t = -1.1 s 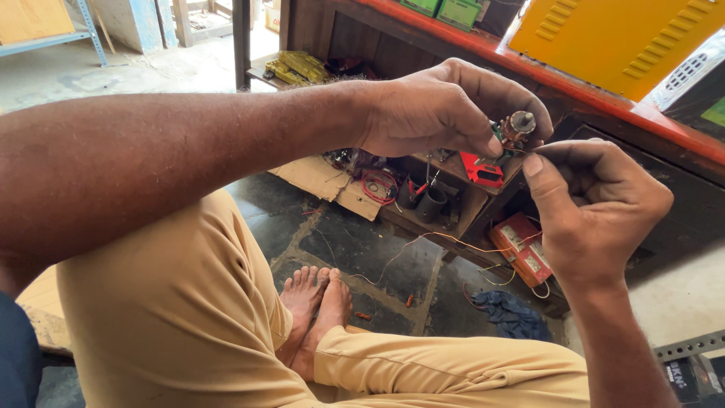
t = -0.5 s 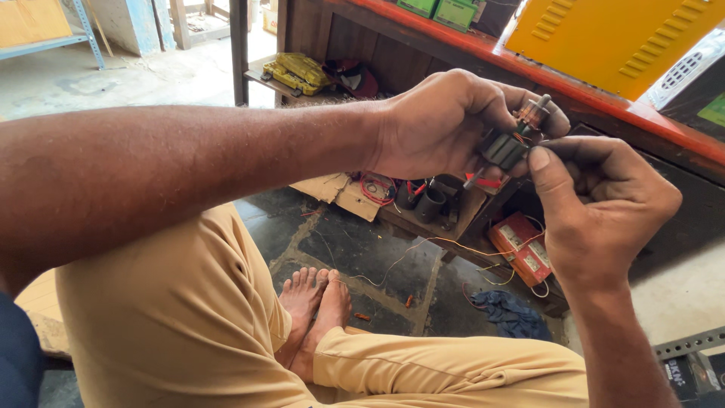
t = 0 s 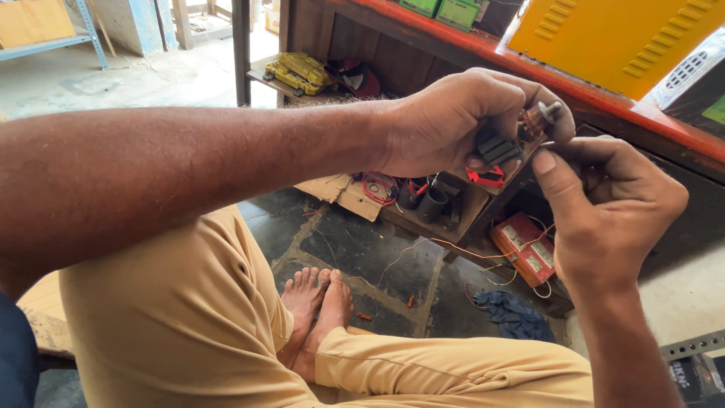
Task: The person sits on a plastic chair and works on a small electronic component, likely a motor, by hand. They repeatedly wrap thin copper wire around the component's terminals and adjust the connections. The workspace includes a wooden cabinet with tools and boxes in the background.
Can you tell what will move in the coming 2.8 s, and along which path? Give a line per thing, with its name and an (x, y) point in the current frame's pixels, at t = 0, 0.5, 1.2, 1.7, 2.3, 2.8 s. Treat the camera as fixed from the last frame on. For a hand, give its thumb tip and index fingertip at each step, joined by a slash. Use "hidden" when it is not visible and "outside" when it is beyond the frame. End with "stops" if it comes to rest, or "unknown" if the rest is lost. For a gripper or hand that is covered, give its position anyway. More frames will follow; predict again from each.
small motor armature: (512, 139) (511, 145) (517, 145) (522, 155) (522, 136) (509, 123)
thin copper wire: (444, 240) (445, 234) (452, 232) (458, 229) (446, 230) (442, 246)
left hand: (511, 135)/(564, 141) (513, 148)/(573, 135) (513, 142)/(563, 119) (507, 172)/(563, 118) (530, 120)/(548, 119) (520, 101)/(536, 101)
right hand: (545, 151)/(559, 144) (542, 146)/(562, 149) (552, 148)/(566, 145) (559, 140)/(571, 142) (548, 136)/(555, 133) (524, 153)/(525, 138)

